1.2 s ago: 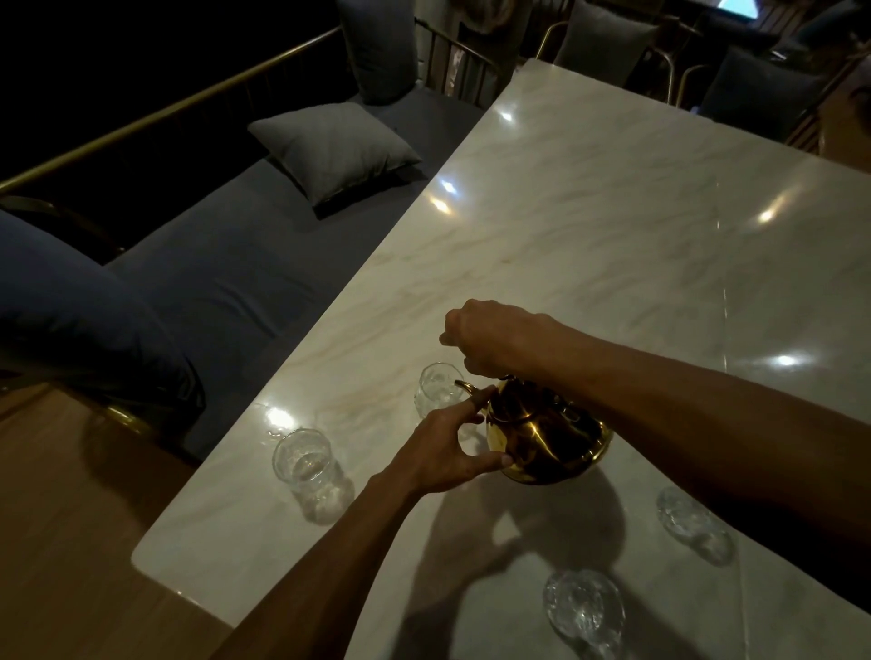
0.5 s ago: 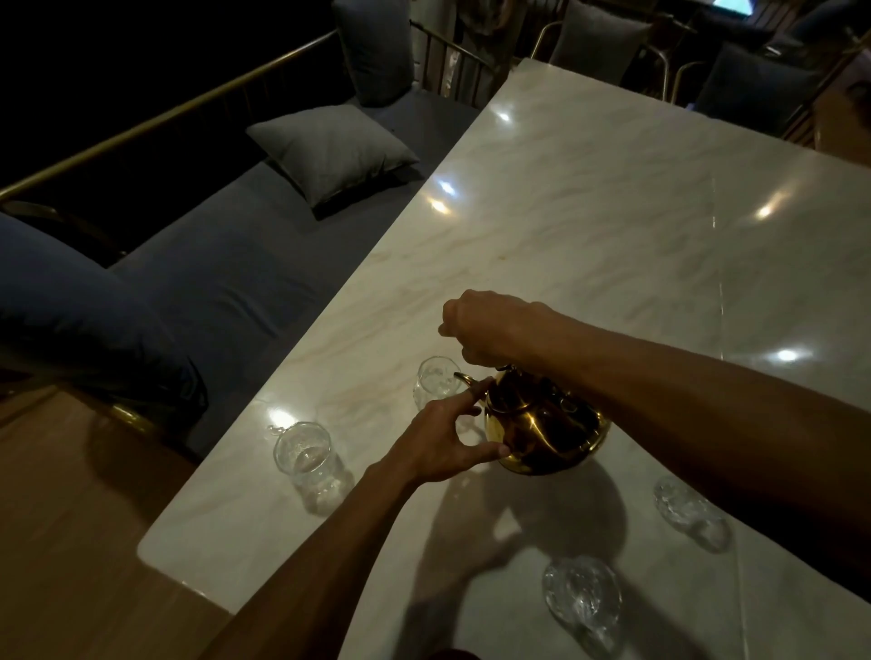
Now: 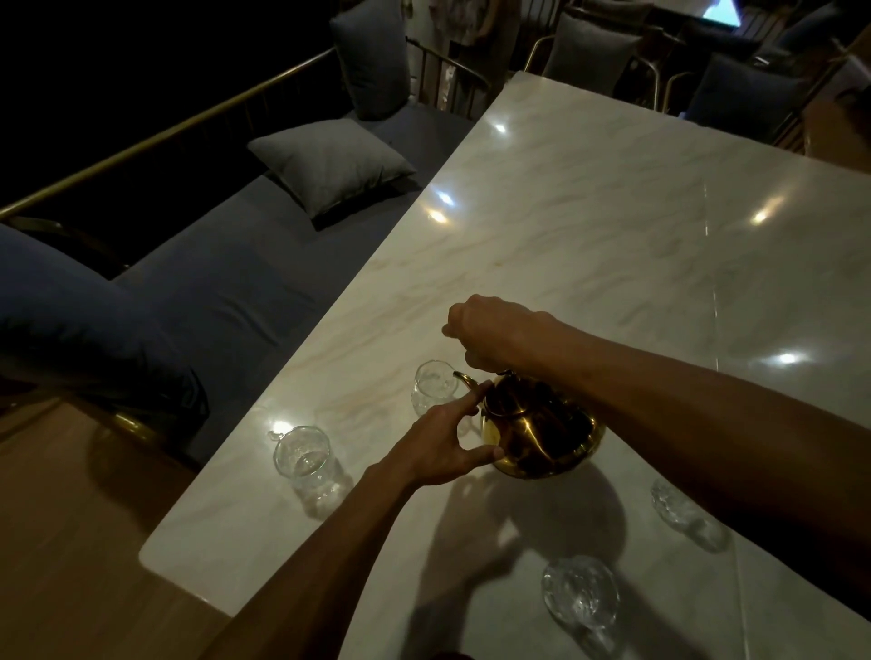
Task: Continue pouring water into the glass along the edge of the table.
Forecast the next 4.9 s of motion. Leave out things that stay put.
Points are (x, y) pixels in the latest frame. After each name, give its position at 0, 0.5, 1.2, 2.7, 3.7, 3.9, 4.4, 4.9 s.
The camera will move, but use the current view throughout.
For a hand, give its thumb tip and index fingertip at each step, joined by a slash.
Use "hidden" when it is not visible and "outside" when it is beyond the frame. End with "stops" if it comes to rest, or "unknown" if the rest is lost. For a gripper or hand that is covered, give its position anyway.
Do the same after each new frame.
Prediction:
gold metal teapot: (539, 422) (499, 438) (423, 486) (406, 469) (408, 464) (409, 461) stops
left hand: (505, 447)/(488, 375) (479, 463)/(464, 381) (409, 533)/(362, 448) (394, 507)/(345, 437) (393, 493)/(343, 434) (392, 492)/(341, 432) stops
right hand: (464, 346)/(445, 322) (457, 362)/(433, 323) (310, 432)/(267, 410) (260, 410)/(251, 389) (266, 407)/(247, 390) (270, 404)/(254, 390) (269, 403)/(248, 389) (267, 402)/(247, 390)

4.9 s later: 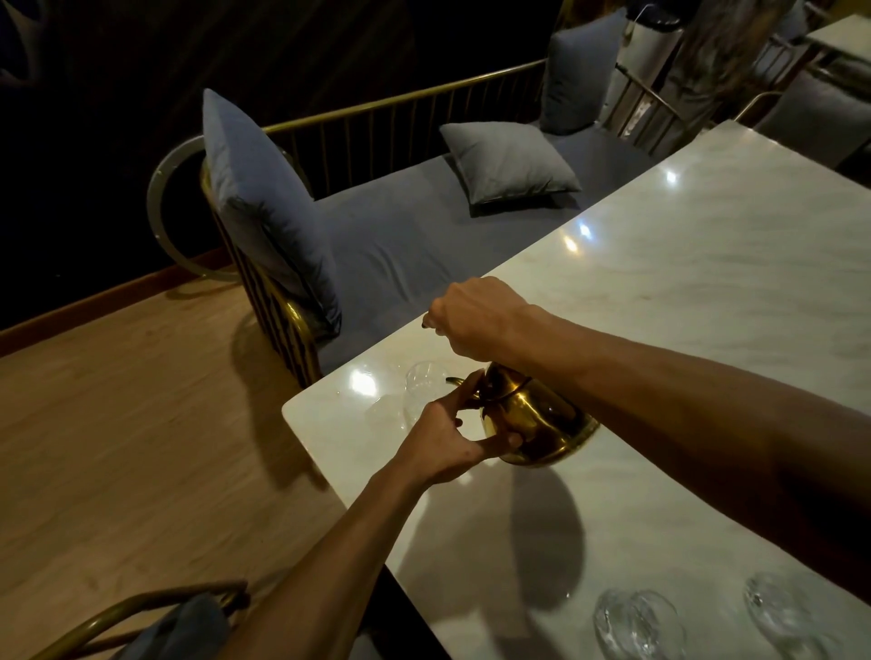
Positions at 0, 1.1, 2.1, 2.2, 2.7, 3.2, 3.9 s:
gold metal teapot: (535, 414) (560, 441) outside outside hidden hidden hidden
left hand: (514, 430)/(481, 368) (546, 472)/(529, 379) outside outside unknown
right hand: (440, 321)/(425, 306) (527, 339)/(509, 296) outside outside unknown

